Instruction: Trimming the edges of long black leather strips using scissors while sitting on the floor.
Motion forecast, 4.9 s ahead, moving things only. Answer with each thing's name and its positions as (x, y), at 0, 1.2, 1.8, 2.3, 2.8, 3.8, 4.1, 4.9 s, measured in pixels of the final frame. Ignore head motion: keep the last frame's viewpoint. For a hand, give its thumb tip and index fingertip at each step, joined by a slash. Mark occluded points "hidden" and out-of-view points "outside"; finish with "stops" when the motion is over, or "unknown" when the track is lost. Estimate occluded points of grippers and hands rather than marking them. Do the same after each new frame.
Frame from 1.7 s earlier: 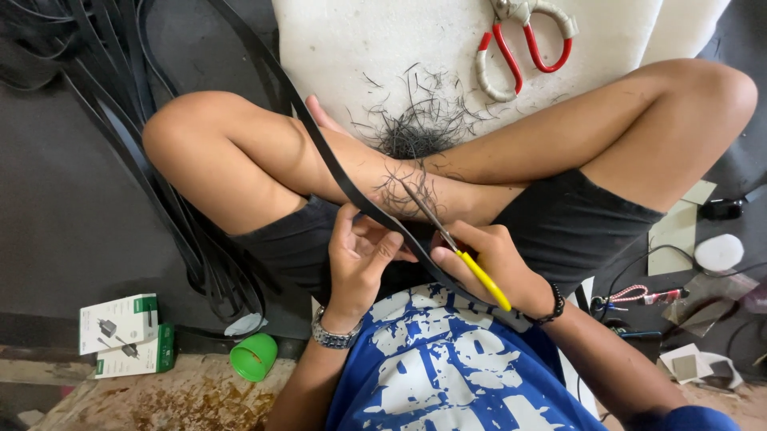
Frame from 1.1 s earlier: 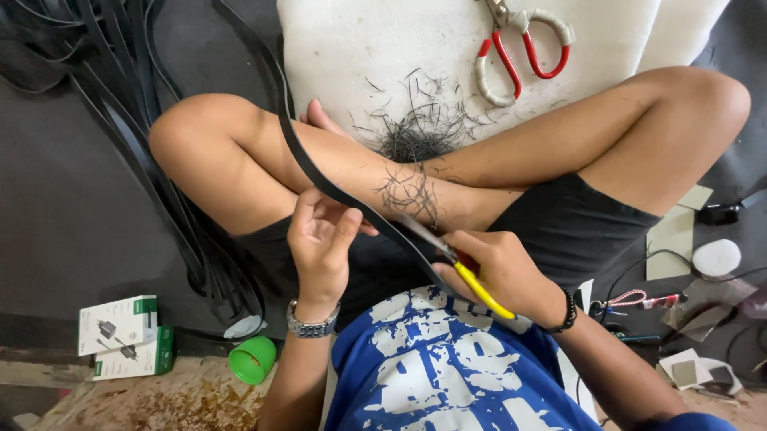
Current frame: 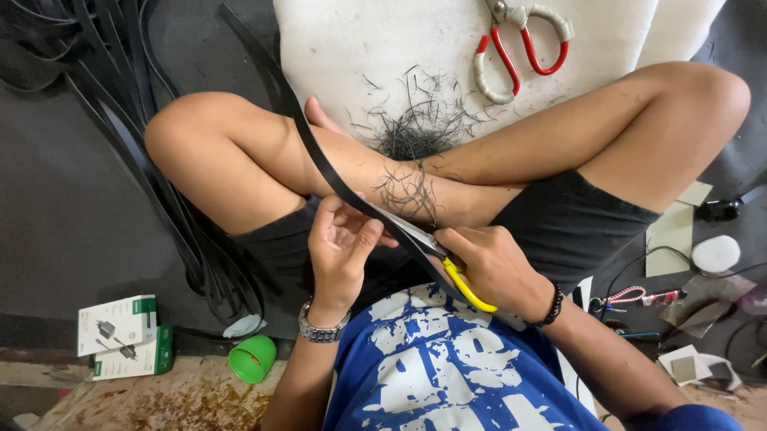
black leather strip: (398, 233) (399, 232) (372, 200) (375, 199) (381, 209) (386, 218) (386, 217) (376, 215)
left hand: (377, 221)/(363, 195) (380, 224)/(374, 192) (370, 202)/(352, 175) (372, 202)/(355, 176) (375, 208)/(360, 180) (383, 220)/(364, 185) (395, 227)/(376, 187) (365, 206)/(348, 171)
right hand: (436, 256)/(435, 243) (428, 257)/(430, 266) (429, 251)/(432, 234) stops

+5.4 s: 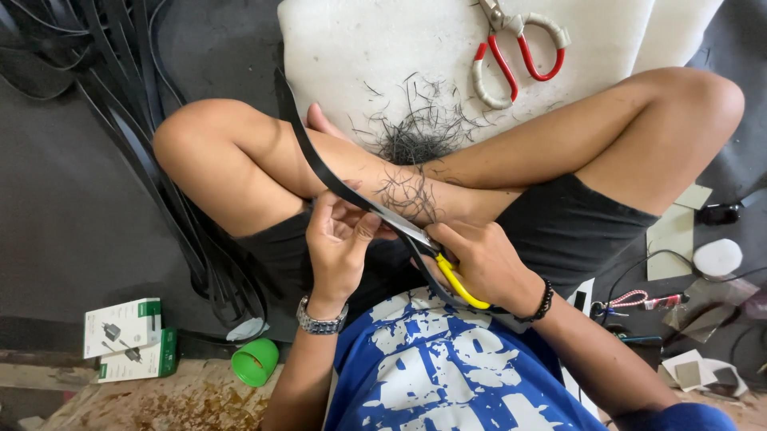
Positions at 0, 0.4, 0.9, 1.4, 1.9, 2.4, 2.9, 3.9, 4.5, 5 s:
black leather strip: (383, 220) (386, 222) (389, 224) (390, 227) (393, 226) (404, 232) (405, 233) (405, 246) (409, 245) (413, 252)
scissors with yellow and red handles: (439, 254) (440, 254) (440, 255) (442, 257) (438, 255) (439, 252) (439, 252) (455, 252) (439, 255) (440, 255)
left hand: (373, 213)/(358, 179) (375, 215)/(357, 184) (385, 223)/(370, 186) (360, 209)/(349, 178) (374, 217)/(358, 186) (385, 222)/(372, 195) (387, 223)/(374, 192) (354, 208)/(345, 180) (372, 217)/(352, 184) (377, 221)/(361, 188)
right hand: (426, 257)/(428, 239) (427, 254)/(430, 240) (428, 254)/(429, 241) (431, 256)/(431, 245) (428, 256)/(428, 242) (426, 256)/(427, 240) (430, 253)/(430, 242) (429, 258)/(434, 272) (428, 254)/(428, 240) (428, 254)/(430, 239)

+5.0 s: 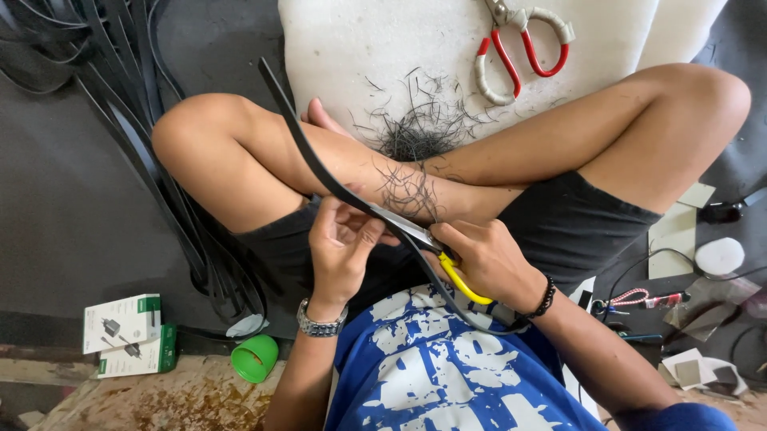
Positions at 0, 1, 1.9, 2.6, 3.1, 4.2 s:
black leather strip: (413, 250) (428, 257) (431, 264) (429, 276) (429, 285) (432, 306)
scissors with yellow and red handles: (441, 254) (460, 250) (454, 258) (442, 252) stops
left hand: (378, 219)/(361, 186) (402, 226)/(383, 185) (338, 201)/(309, 170) (370, 211)/(343, 179) (378, 215)/(352, 183) (404, 227)/(382, 189)
right hand: (429, 252)/(431, 238) (436, 252)/(431, 254) (436, 258)/(439, 245) (432, 252)/(432, 236) (429, 247)/(427, 232) (424, 248)/(427, 249)

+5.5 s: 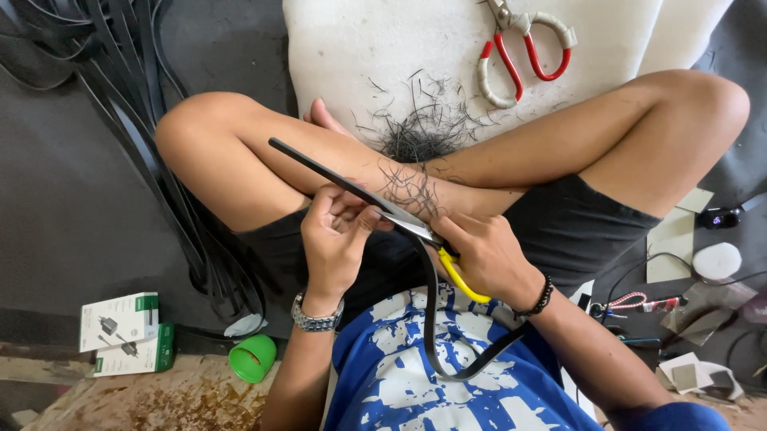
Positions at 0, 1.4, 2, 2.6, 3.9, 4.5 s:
black leather strip: (430, 329) (420, 354) (418, 359) (416, 365) (403, 378) (400, 382)
scissors with yellow and red handles: (440, 248) (442, 242) (454, 239) (441, 242) stops
left hand: (375, 207)/(361, 187) (422, 229)/(412, 213) (422, 235)/(414, 208) (364, 199)/(356, 176) (365, 201)/(372, 198) (369, 204)/(376, 204)

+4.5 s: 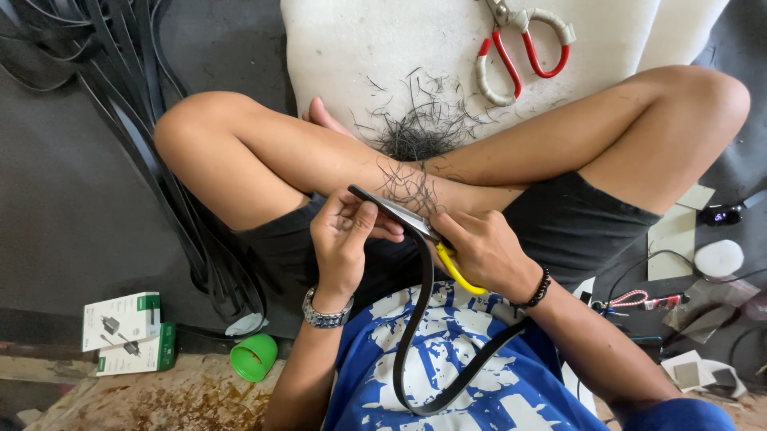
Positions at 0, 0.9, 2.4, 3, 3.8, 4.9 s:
black leather strip: (399, 381) (391, 387) (476, 248) outside outside (301, 89)
scissors with yellow and red handles: (437, 242) (440, 241) (505, 204) (505, 204) (505, 204) (482, 260)
left hand: (367, 202)/(374, 202) (385, 214)/(391, 215) (278, 158)/(284, 131) (432, 281)/(431, 273) (385, 196)/(381, 175) (421, 225)/(389, 168)
right hand: (434, 242)/(428, 226) (432, 239)/(431, 227) (524, 285)/(496, 267) outside (426, 0)/outside (455, 284)/(468, 236)

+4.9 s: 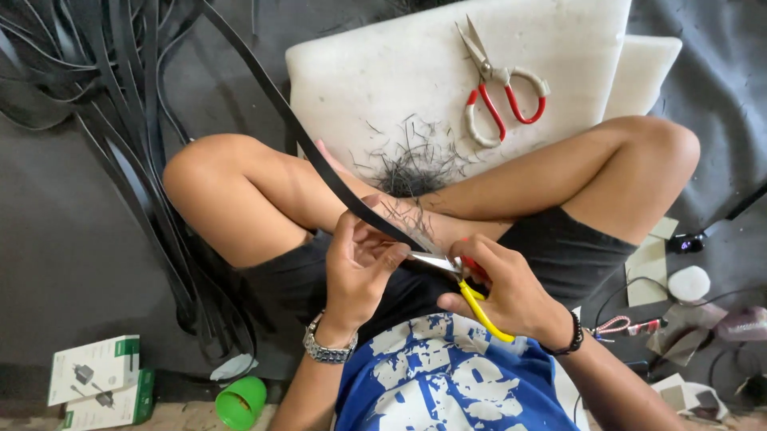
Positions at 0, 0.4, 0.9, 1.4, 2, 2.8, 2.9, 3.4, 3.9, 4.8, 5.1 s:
black leather strip: (294, 126) (297, 130) (299, 134) (303, 130) (305, 130) (316, 132) (315, 131) (289, 145) (296, 147) (308, 151) (310, 153)
scissors with yellow and red handles: (460, 277) (455, 280) (455, 281) (455, 282) (454, 282) (451, 283) (451, 283) (451, 290) (449, 288) (449, 293) (440, 288)
left hand: (405, 246)/(374, 195) (401, 254)/(367, 201) (403, 257)/(366, 203) (401, 256)/(367, 202) (412, 262)/(377, 206) (412, 267)/(378, 208) (411, 269)/(374, 208) (369, 239)/(347, 202) (379, 245)/(360, 219) (375, 246)/(355, 207) (385, 252)/(367, 215)
right hand: (437, 300)/(447, 255) (433, 304)/(437, 261) (433, 309)/(434, 262) (435, 303)/(435, 266) (434, 306)/(436, 268) (430, 302)/(432, 271) (431, 302)/(433, 272) (430, 303)/(429, 275) (430, 303)/(430, 271) (434, 307)/(424, 285) (432, 297)/(422, 270)

